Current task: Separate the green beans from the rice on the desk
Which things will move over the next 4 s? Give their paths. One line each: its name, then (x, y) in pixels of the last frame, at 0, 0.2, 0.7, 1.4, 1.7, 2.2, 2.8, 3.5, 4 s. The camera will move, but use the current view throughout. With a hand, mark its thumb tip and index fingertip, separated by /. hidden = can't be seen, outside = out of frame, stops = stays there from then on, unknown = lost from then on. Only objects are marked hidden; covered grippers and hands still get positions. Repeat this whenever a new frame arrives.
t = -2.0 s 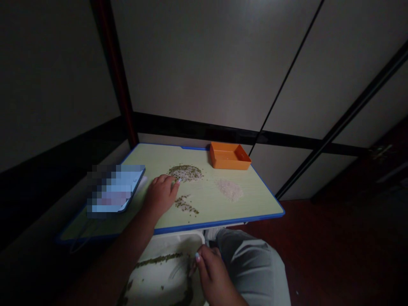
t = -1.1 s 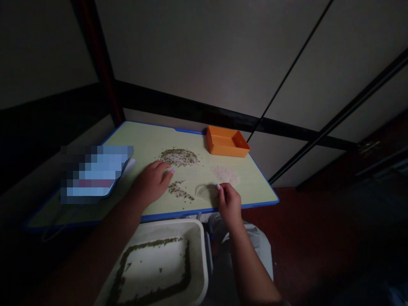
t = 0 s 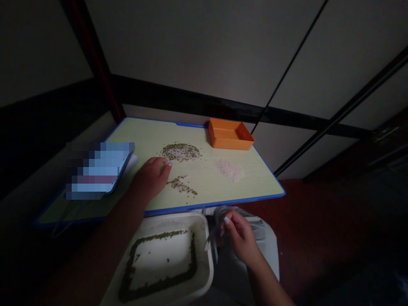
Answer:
clear plastic scraper: (214, 233) (209, 242) (195, 238) (193, 238) (191, 231) (192, 217) (198, 203) (207, 184) (205, 185)
white plastic tub: (163, 258) (163, 258) (159, 269) (161, 264) (163, 247) stops
left hand: (169, 165)/(169, 165) (170, 164)/(170, 164) (176, 164)/(176, 160) (182, 165)/(179, 161) (180, 166)/(177, 162) (181, 168)/(176, 161) (178, 170)/(174, 165) (160, 159)/(160, 156) (164, 161)/(168, 168)
right hand: (225, 217)/(223, 229) (217, 227)/(218, 239) (199, 226)/(201, 237) (202, 225)/(198, 230) (201, 218)/(197, 221) (198, 217)/(195, 219) (215, 216)/(211, 225) (221, 179)/(218, 183) (215, 178)/(213, 184)

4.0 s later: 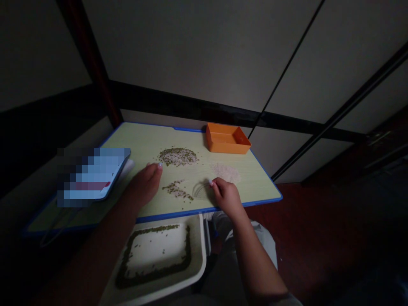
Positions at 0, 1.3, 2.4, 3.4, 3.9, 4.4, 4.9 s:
clear plastic scraper: (202, 190) (198, 198) (183, 204) (173, 178) (186, 179) (201, 189) (200, 191)
left hand: (161, 166)/(164, 173) (161, 167)/(163, 174) (162, 168)/(161, 176) (142, 159)/(158, 165) (146, 160)/(160, 165) (158, 166)/(164, 171) (159, 166)/(163, 172)
right hand: (211, 183)/(210, 189) (206, 189)/(203, 196) (195, 193)/(193, 201) (183, 176)/(183, 173) (200, 176)/(200, 176) (211, 182)/(209, 186) (209, 183)/(208, 188)

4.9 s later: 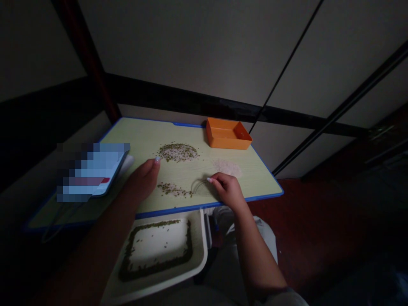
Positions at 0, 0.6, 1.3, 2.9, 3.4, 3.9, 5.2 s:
clear plastic scraper: (201, 187) (198, 188) (198, 192) (195, 188) (194, 193) (206, 188) (205, 189)
right hand: (210, 179)/(209, 184) (205, 181)/(205, 186) (204, 184)/(205, 189) (205, 182)/(206, 189) (204, 190)/(206, 197) (218, 185)/(217, 191) (217, 185)/(215, 191)

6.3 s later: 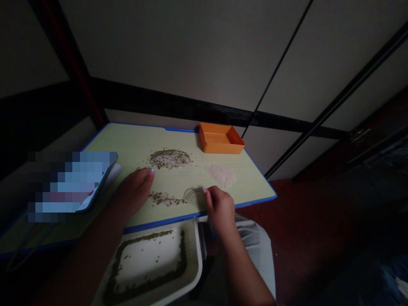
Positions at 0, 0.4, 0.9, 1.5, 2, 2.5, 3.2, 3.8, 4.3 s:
right hand: (206, 191)/(205, 197) (203, 190)/(202, 196) (206, 191)/(204, 197) (203, 192)/(201, 198) (206, 191)/(205, 198) (206, 190)/(205, 196) (202, 192)/(201, 197) (200, 189)/(201, 196) (211, 185)/(212, 192)

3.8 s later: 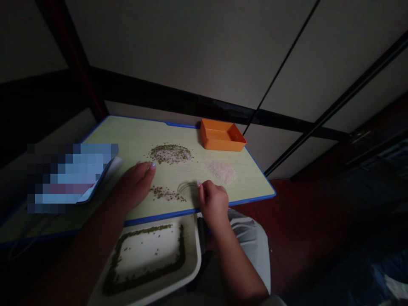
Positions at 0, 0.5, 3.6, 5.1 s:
clear plastic scraper: (188, 190) (199, 185) (187, 199) (205, 184)
left hand: (155, 166)/(156, 174) (154, 167)/(156, 174) (153, 165)/(152, 164) (152, 167)/(150, 164)
right hand: (201, 185)/(201, 192) (211, 181)/(212, 188) (193, 207)/(198, 207) (214, 180)/(217, 186)

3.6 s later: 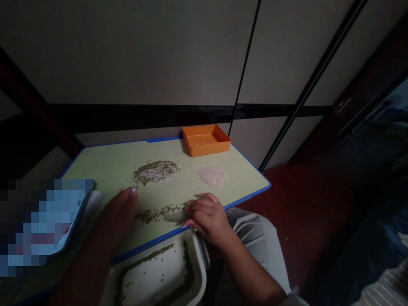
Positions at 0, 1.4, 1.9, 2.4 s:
clear plastic scraper: (177, 217) (194, 196) stops
right hand: (184, 225)/(190, 222) (202, 189)/(208, 194) (200, 186)/(205, 192) (202, 189)/(208, 196)

